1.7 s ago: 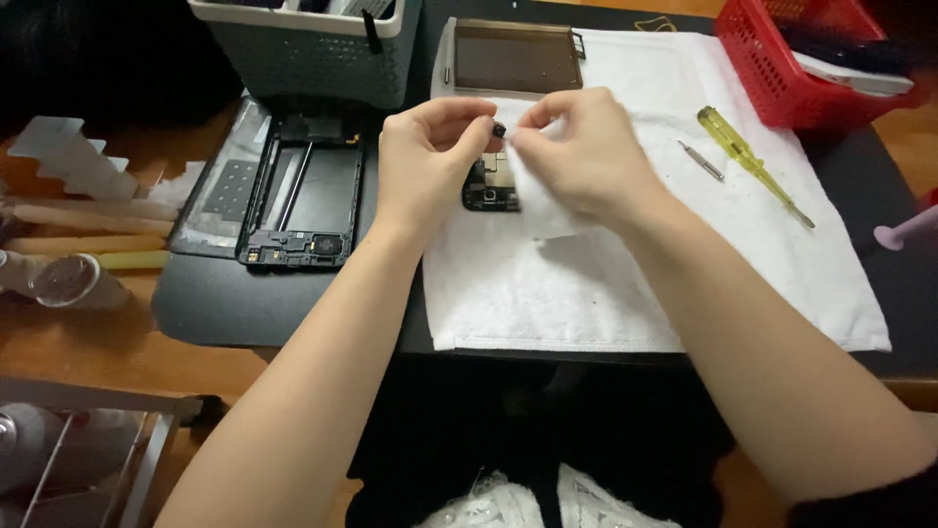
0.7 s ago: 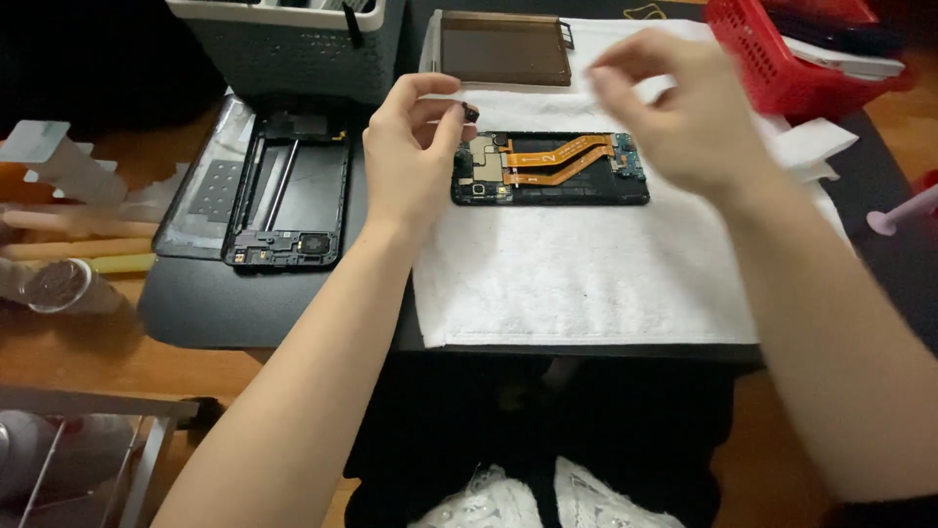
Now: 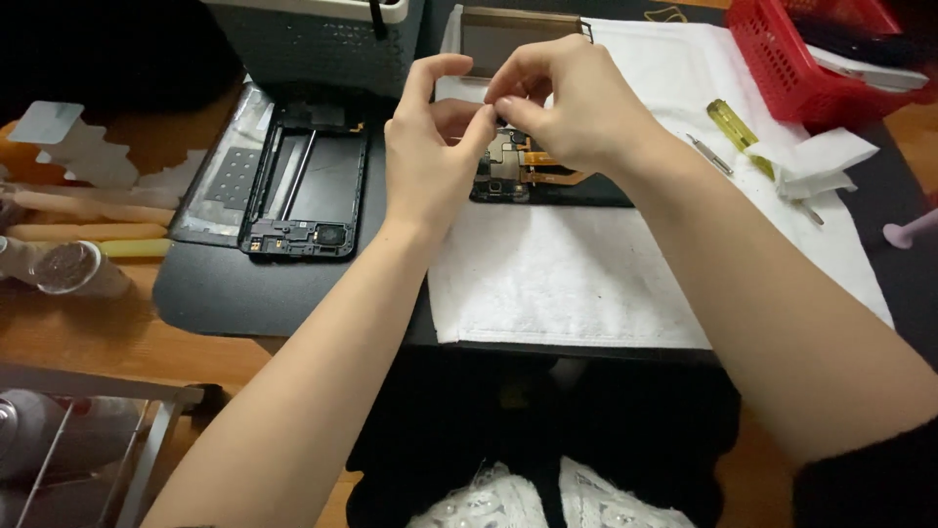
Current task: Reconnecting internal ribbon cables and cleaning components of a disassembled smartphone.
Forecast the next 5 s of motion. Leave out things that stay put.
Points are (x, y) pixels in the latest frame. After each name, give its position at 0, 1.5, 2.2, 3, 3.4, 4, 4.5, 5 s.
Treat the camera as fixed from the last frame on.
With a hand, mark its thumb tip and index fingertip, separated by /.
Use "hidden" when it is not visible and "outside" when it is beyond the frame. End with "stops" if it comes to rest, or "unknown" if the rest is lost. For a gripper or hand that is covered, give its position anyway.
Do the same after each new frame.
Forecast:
small black camera module: (495, 114) (503, 121) (482, 156) (485, 162) hidden hidden hidden hidden
left hand: (490, 111)/(475, 72) (493, 121)/(480, 63) (451, 143)/(446, 86) (465, 155)/(457, 96) (469, 156)/(459, 101) (464, 155)/(464, 105) (465, 154)/(467, 107) (462, 156)/(470, 113)
right hand: (505, 101)/(492, 110) (511, 116)/(513, 119) (487, 156)/(489, 159) (514, 168)/(485, 163) (523, 178)/(498, 176) (515, 171)/(497, 184) (551, 166)/(502, 145) (525, 175)/(498, 182)

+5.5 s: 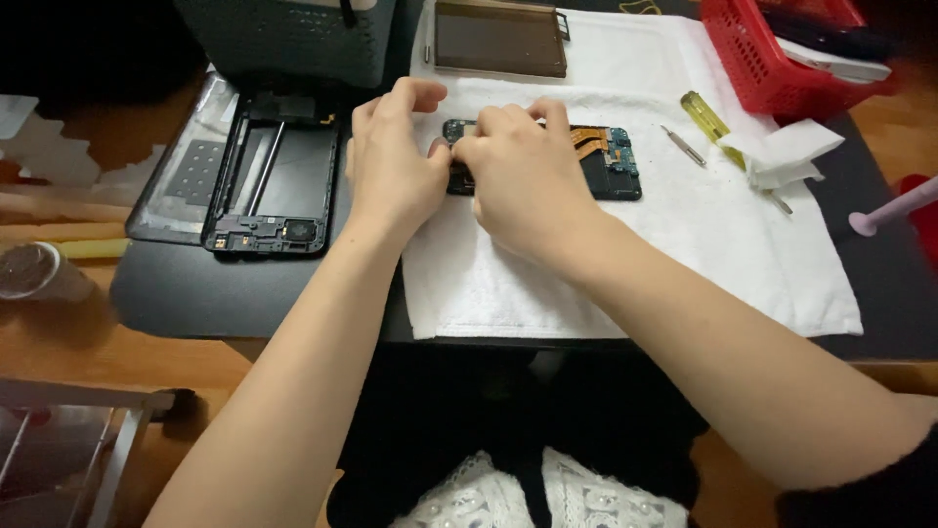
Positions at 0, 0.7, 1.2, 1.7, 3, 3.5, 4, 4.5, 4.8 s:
opened phone body with orange ribbon cables: (594, 158) (594, 158) (594, 158) (547, 158) (673, 7) (641, 48) (637, 42) (636, 42) (646, 52)
left hand: (433, 147)/(442, 100) (434, 151)/(447, 109) (447, 138)/(447, 92) (449, 141)/(446, 94) (423, 120)/(424, 82) stops
right hand: (495, 182)/(466, 174) (487, 152)/(474, 185) (549, 201)/(545, 97) (553, 211)/(538, 127) (642, 21)/outside (611, 62)/(689, 45) (597, 55)/(675, 44) (597, 57)/(679, 37) outside

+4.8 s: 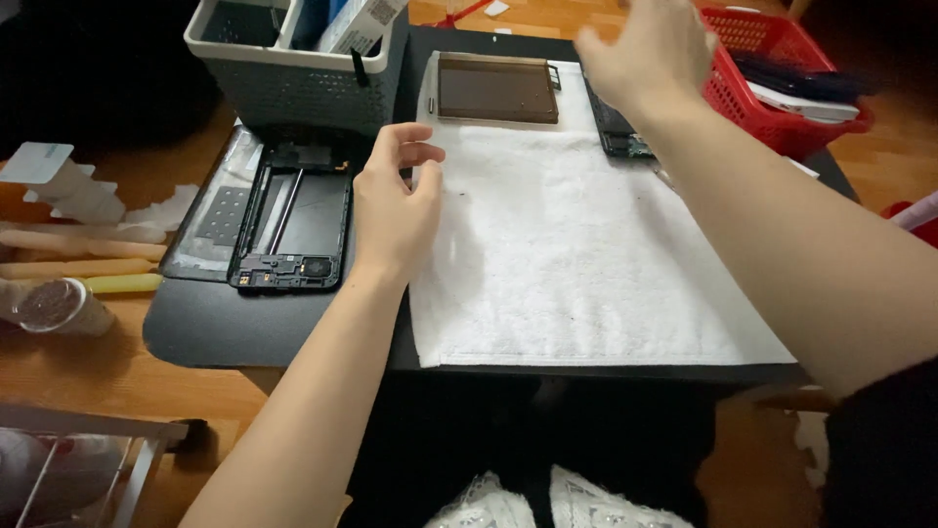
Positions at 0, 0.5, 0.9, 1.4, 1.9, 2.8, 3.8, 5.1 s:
black phone midframe: (293, 216) (293, 216) (293, 216) (282, 213) (285, 188) (525, 193) (521, 201) (526, 207)
left hand: (424, 169)/(433, 138) (429, 161)/(417, 120) (440, 164)/(440, 150) (440, 167)/(442, 151) (370, 294)/(334, 245) (433, 136)/(441, 177) outside (495, 237)/(467, 132)
right hand: (591, 28)/outside (308, 280)/(326, 239) (278, 310)/(316, 248) (272, 310)/(304, 245) (287, 299)/(313, 233) (631, 231)/(583, 244) (585, 198)/(562, 211) (677, 57)/(659, 94)

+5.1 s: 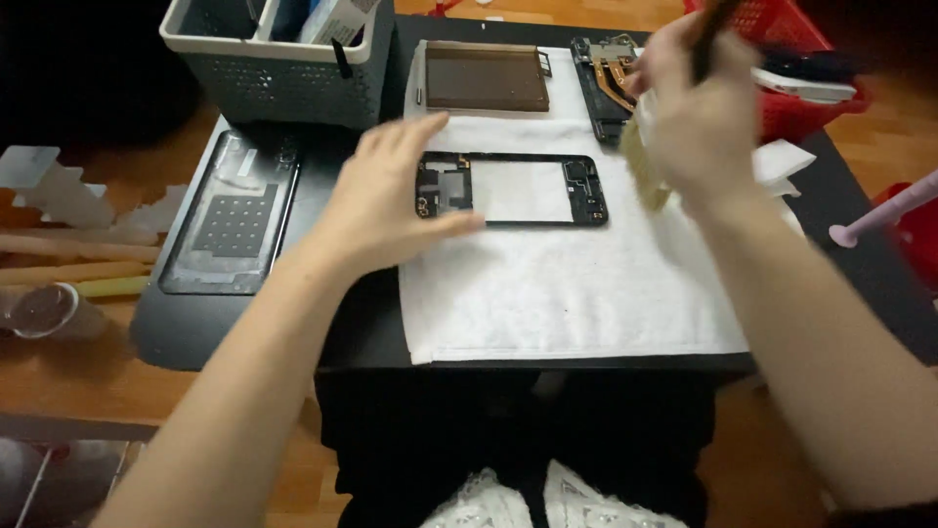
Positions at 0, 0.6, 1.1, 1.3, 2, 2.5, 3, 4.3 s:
black phone midframe: (511, 189) (557, 185) (496, 187) (555, 183) (538, 186) (456, 186) (506, 188) (471, 185)
paintbrush with black handle: (671, 103) (470, 107) (515, 80) (471, 104) (457, 104) (469, 146) (608, 96) (538, 114)
left hand: (480, 221)/(448, 113) (481, 229)/(430, 113) (481, 229)/(430, 121) (477, 226)/(429, 109) (470, 229)/(422, 106) (494, 228)/(445, 132) (478, 229)/(398, 82) (481, 230)/(412, 90)
right hand: (660, 26)/(643, 66) (480, 35)/(460, 91) (486, 60)/(499, 113) (486, 35)/(466, 75) (455, 51)/(436, 104) (450, 146)/(445, 143) (633, 4)/(607, 50) (556, 41)/(511, 80)

